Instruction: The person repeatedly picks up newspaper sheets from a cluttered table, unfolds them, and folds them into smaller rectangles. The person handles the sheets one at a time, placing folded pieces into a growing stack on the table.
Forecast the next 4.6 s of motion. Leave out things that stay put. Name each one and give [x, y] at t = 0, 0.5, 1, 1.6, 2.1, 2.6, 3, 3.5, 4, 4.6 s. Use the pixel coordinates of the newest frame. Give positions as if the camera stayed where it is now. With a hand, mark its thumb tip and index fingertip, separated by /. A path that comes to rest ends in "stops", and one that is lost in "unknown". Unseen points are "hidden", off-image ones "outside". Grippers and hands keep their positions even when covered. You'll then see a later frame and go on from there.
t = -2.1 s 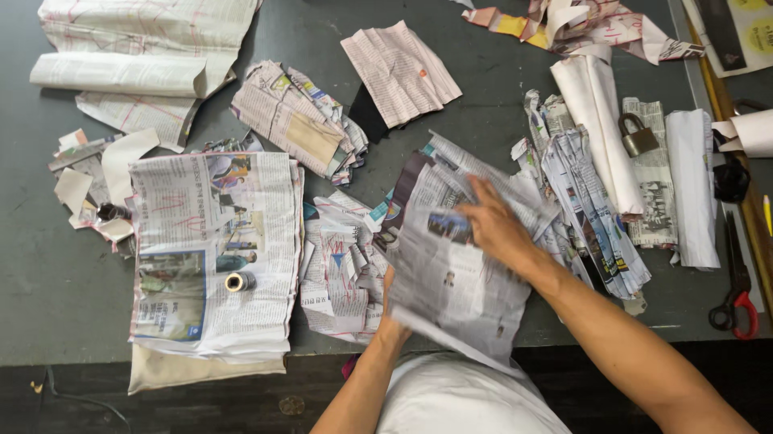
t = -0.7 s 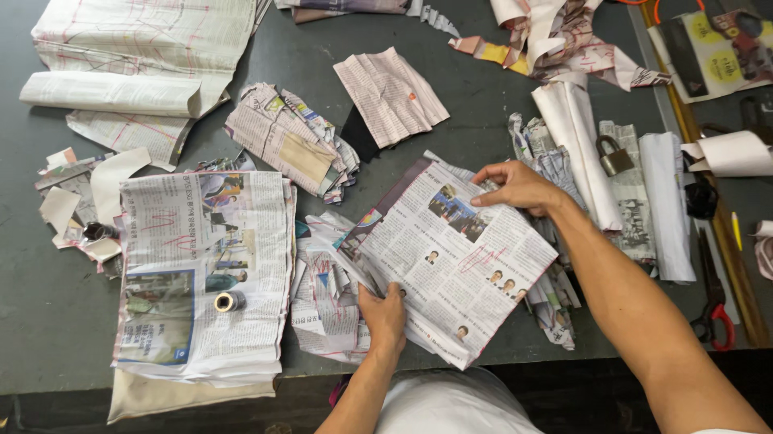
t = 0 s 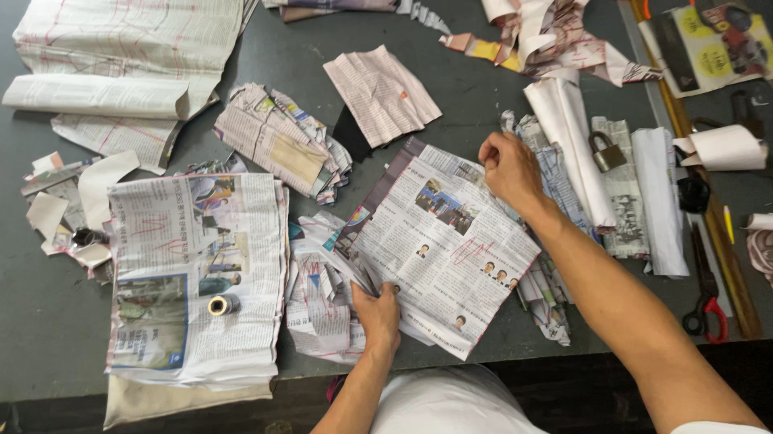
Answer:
newspaper sheet stack with portrait photos: [444, 251] [427, 255] [461, 268] [432, 264] [462, 285] [432, 260] [432, 260] [431, 250] [432, 247] [457, 243]
bunch of teal-edged newspaper pieces: [353, 253] [350, 251] [367, 236] [341, 239] [379, 227] [332, 248] [344, 241] [342, 262] [327, 243] hidden
left hand: [393, 287]/[373, 267] [391, 292]/[365, 266] [381, 294]/[372, 275] [370, 282]/[360, 264] [387, 284]/[379, 271] [368, 283]/[353, 262] [382, 279]/[365, 257] [381, 295]/[358, 268] [345, 247]/[275, 195] [389, 205]/[367, 178]
right hand: [487, 156]/[484, 156] [416, 220]/[407, 192] [447, 199]/[442, 140] [499, 184]/[466, 181] [429, 208]/[417, 181] [456, 166]/[458, 162] [400, 273]/[391, 263] [419, 237]/[422, 202] [420, 238]/[423, 203] [502, 267]/[515, 244]

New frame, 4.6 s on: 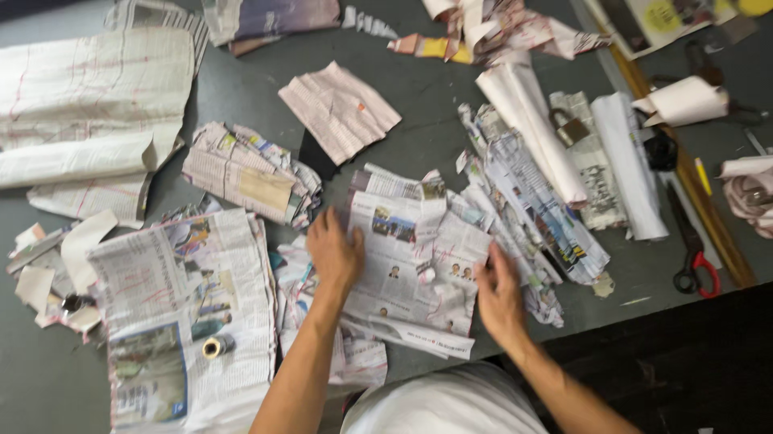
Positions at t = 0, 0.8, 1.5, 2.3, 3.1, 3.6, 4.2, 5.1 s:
newspaper sheet stack with portrait photos: [413, 263] [403, 260] [331, 291] [393, 277] [393, 277] [393, 277] [407, 261] [403, 248]
bunch of red-marked newspaper scraps: [316, 316] [316, 316] [316, 316] [276, 344] [366, 275] [397, 259] [411, 257] [392, 247]
left hand: [358, 227]/[331, 205] [368, 236]/[342, 227] [286, 383]/[280, 392] [295, 341]/[270, 335] [356, 287]/[339, 257] [388, 301]/[353, 290] [329, 346]/[325, 346] [357, 270]/[342, 256]
right hand: [477, 271]/[487, 246] [459, 246]/[486, 217] [358, 341]/[348, 291] [383, 347]/[361, 305] [394, 335]/[379, 302] [489, 297]/[490, 277] [490, 281]/[501, 261] [448, 266]/[471, 230]

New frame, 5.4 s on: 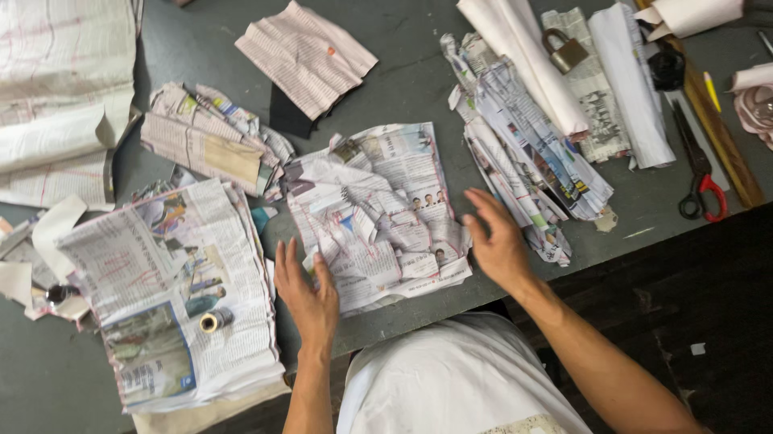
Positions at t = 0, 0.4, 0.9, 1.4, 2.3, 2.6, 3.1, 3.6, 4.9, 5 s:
long straight newspaper strip: hidden hidden hidden hidden [534, 206] [513, 200] [442, 205] [392, 226] [448, 182] [446, 179]
narrow folded bundle of newspaper strips: hidden [495, 179] [495, 179] [507, 187] [481, 202] [481, 214] stops
left hand: [320, 258]/[293, 239] [382, 253]/[356, 220] [473, 191]/[471, 167] [523, 172]/[475, 129] [482, 210]/[463, 170] [507, 211]/[494, 188] [443, 200]/[437, 200] [366, 229]/[368, 198] [435, 207]/[439, 191] [419, 213]/[424, 203]
right hand: [466, 221]/[469, 192] [491, 229]/[487, 216] [535, 167]/[553, 134] [548, 153]/[568, 122] [526, 225]/[540, 210] [524, 219]/[531, 206] [511, 210]/[530, 186] [429, 250]/[424, 238] [471, 146]/[474, 134] [468, 139]/[471, 128]

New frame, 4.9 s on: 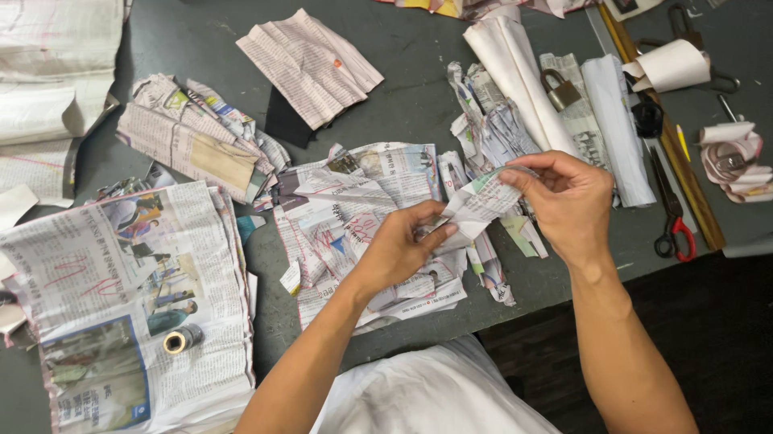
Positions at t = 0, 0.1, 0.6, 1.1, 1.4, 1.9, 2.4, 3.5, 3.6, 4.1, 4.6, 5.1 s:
long straight newspaper strip: [476, 207] [472, 204] [461, 200] [445, 198] [456, 227] [409, 220] [422, 202] [250, 253] [195, 283] [157, 303] [177, 287] [177, 287]
small cylindrical metal weight: [181, 340] [181, 340] [181, 340] [181, 340] [181, 340] [181, 340] [181, 340] [181, 340] [181, 340] [181, 340] [151, 355] [194, 346]
left hand: [458, 232]/[461, 215] [438, 236]/[442, 226] [404, 232]/[407, 218] [386, 253]/[382, 238] [390, 277]/[386, 249] [337, 252]/[328, 226] [305, 241]/[281, 209] [87, 361]/[55, 367] [41, 430]/outside outside [114, 371]/[75, 371] [285, 282]/[270, 266]
right hand: [505, 174]/[509, 162] [499, 166]/[503, 155] [498, 166]/[495, 146] [497, 175]/[494, 174] [521, 167]/[536, 153] [497, 228]/[486, 208] [513, 194]/[515, 188] [365, 201]/[362, 190] [297, 200]/[291, 190] [166, 185]/[163, 185] [224, 189]/[209, 174] [545, 218]/[543, 210]

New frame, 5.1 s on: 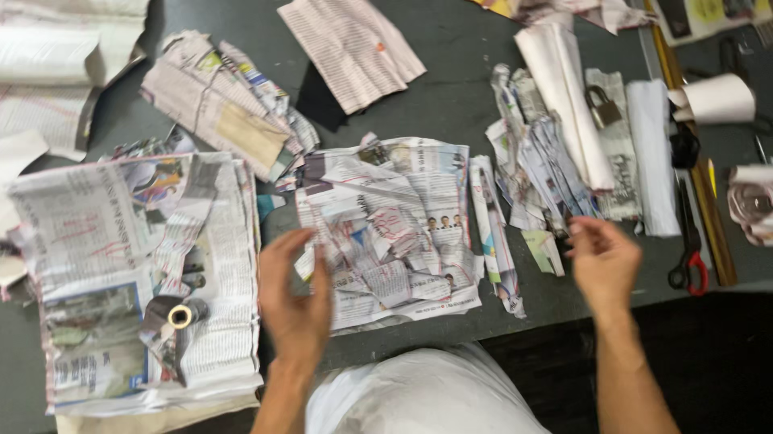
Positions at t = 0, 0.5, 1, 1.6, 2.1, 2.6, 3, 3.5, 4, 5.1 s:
narrow folded bundle of newspaper strips: [495, 235] [501, 230] [508, 237] [528, 238] [532, 234] [534, 267] stops
curved newspaper strip with red marks: hidden hidden hidden [477, 206] [457, 169] [476, 200] [492, 197] [496, 178] [450, 204] [423, 221]
left hand: [321, 252]/[310, 233] [515, 237]/[491, 234] [509, 234]/[502, 236] [473, 209]/[469, 200] [438, 186]/[438, 177] [456, 215]/[466, 200] [426, 191]/[438, 179] [500, 214]/[478, 196] [399, 207]/[402, 197] [409, 248]/[412, 223]
right hand: [574, 225]/[573, 218] [510, 258]/[531, 228] [517, 241]/[536, 211] [532, 238]/[540, 215] [542, 250]/[556, 225] [519, 194]/[525, 172] [516, 196]/[523, 163] [478, 186]/[502, 168] [497, 183]/[494, 175] [464, 209]/[456, 206]

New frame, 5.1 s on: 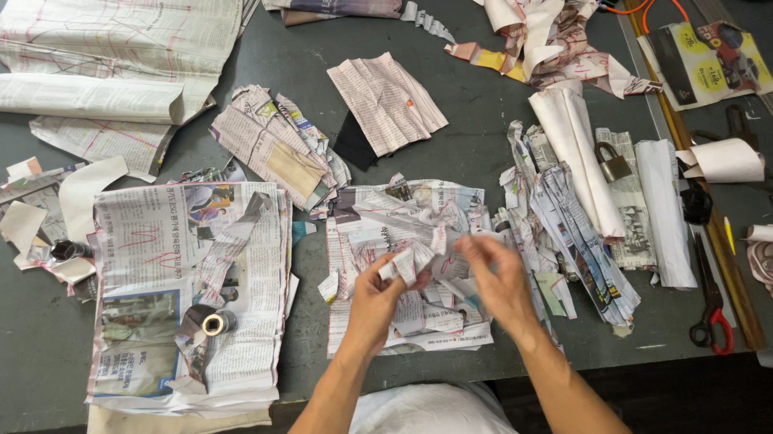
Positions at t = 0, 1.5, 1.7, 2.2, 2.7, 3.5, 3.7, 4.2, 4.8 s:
curved newspaper strip with red marks: [425, 253] [442, 234] [414, 244] [309, 233] [421, 244] hidden hidden hidden hidden
newspaper piece with teal patch: [471, 287] [471, 287] [471, 287] [471, 287] [492, 257] [556, 258] [534, 250] [511, 263] [492, 250]
left hand: [410, 277]/[415, 255] [402, 332]/[404, 327] [397, 314]/[382, 277] [316, 254]/[330, 247] [401, 260]/[386, 232] [433, 290]/[445, 264] [457, 284]/[459, 253] [455, 274]/[443, 244] [472, 278]/[459, 238]
right hand: [462, 242]/[456, 240] [481, 167]/[480, 164] [431, 197]/[427, 192] [424, 210]/[415, 204] [487, 262]/[498, 233] [555, 242]/[562, 244] [522, 249]/[531, 246] [496, 256]/[502, 235] [491, 251]/[479, 246]

